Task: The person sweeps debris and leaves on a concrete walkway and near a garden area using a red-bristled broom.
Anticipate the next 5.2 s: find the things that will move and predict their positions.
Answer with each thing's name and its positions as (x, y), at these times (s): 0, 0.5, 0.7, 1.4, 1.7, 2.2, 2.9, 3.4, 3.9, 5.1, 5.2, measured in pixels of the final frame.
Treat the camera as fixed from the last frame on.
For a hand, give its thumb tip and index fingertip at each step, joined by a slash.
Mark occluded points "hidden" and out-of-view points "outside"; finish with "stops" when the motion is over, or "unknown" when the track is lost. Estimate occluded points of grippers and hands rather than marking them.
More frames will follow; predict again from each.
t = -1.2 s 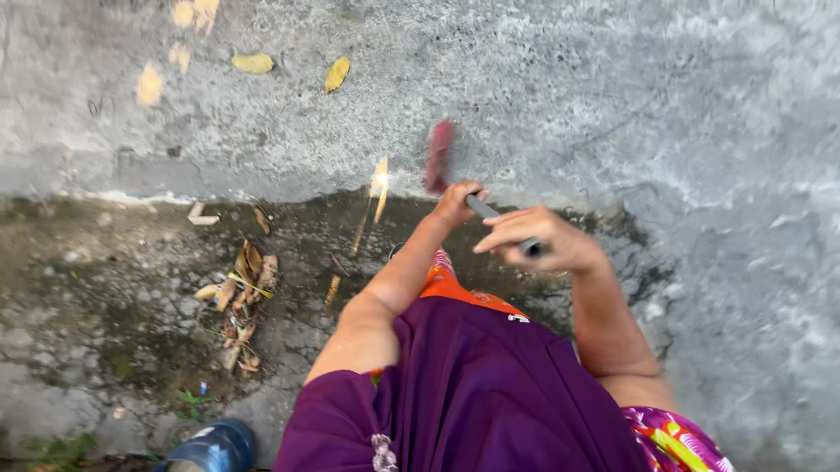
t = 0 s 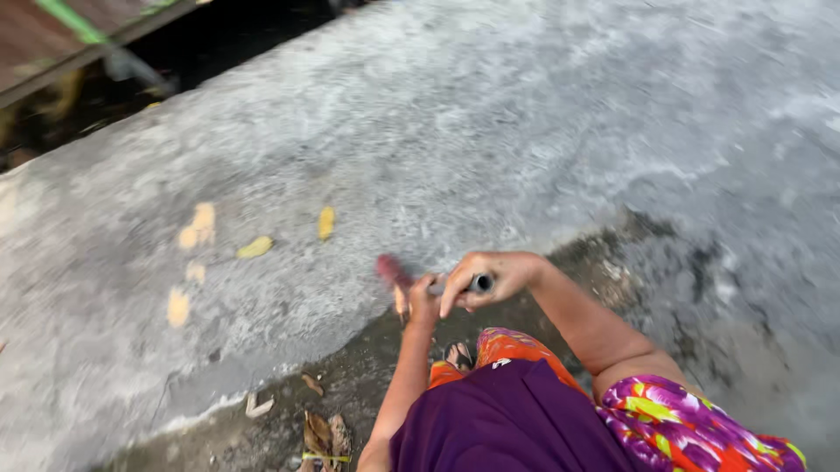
red-bristled broom with grey handle: (436, 288) (482, 266) (473, 242) (516, 187) (619, 78) (557, 103) outside outside outside outside outside
left hand: (448, 279)/(443, 280) (494, 256)/(487, 260) (493, 232)/(486, 239) (504, 212)/(504, 200) (604, 122)/(599, 118) (549, 144)/(549, 134) (570, 14)/(563, 20) (595, 9)/(590, 7) outside outside outside
right hand: (469, 308)/(450, 315) (518, 325)/(497, 322) (476, 294)/(450, 292) (617, 109)/(601, 114) (707, 51)/(685, 49) (666, 33)/(655, 25) outside outside outside outside outside

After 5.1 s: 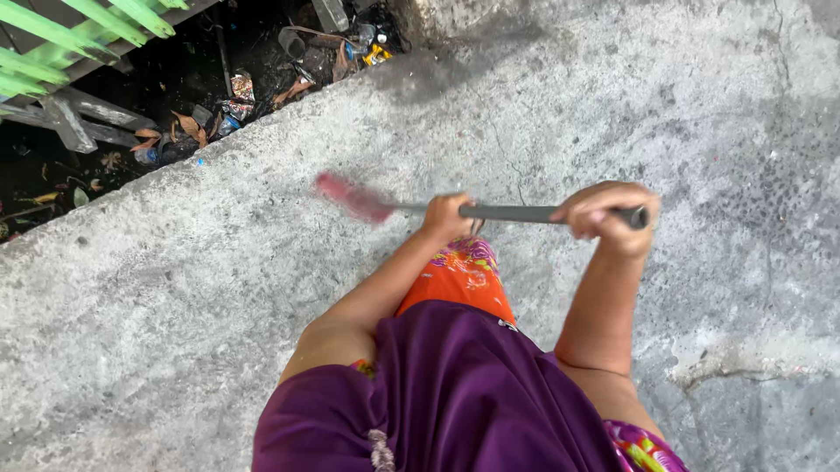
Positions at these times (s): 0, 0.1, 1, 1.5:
red-bristled broom with grey handle: (472, 211) (473, 207) (447, 85) (433, 60)
left hand: (471, 210)/(469, 208) (477, 206)/(469, 205) (453, 115)/(443, 106) (443, 67)/(434, 66)
right hand: (590, 210)/(577, 204) (620, 167)/(609, 161) outside outside

